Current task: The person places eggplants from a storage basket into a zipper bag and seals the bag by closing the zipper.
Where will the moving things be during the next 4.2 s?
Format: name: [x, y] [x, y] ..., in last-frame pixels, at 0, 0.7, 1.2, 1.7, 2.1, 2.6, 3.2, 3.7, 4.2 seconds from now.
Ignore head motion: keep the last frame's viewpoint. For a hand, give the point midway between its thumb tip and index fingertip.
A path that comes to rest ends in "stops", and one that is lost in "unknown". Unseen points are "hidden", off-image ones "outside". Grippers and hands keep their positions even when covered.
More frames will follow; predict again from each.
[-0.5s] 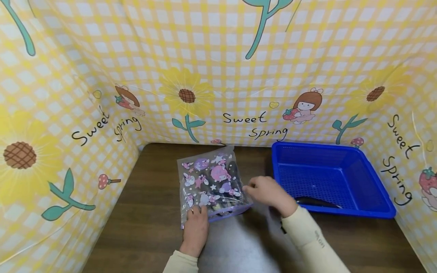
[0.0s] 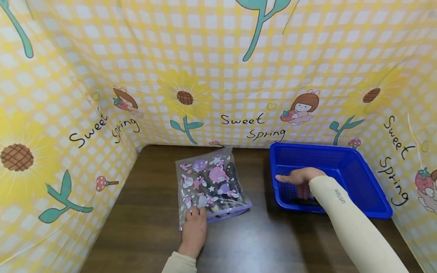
dark purple eggplant: [309, 202] [315, 192] [312, 184] [310, 177] [305, 172] [301, 166] [292, 166] [280, 170] [267, 178]
right hand: [275, 177] [297, 175] unknown

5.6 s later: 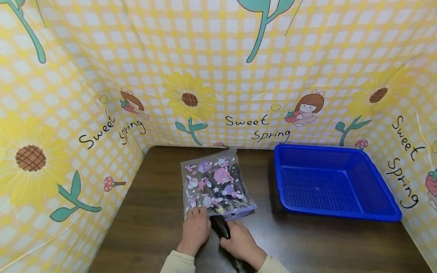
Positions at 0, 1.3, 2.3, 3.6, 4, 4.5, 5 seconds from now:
dark purple eggplant: [225, 237] [219, 223] [214, 214] hidden hidden hidden hidden
left hand: [199, 214] [199, 215] [198, 215] [197, 214] [198, 218] [198, 222] [179, 225]
right hand: [217, 228] [213, 220] [210, 218] [205, 219] [207, 225] [236, 215] [230, 222]

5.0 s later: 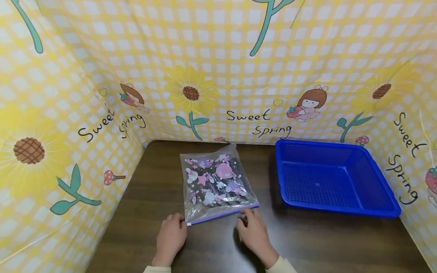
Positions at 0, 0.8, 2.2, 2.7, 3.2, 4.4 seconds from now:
left hand: [179, 219] [188, 222] [188, 214] [193, 217] [190, 216] [188, 214]
right hand: [231, 217] [189, 228] [201, 214] [201, 215] [215, 210] [245, 206]

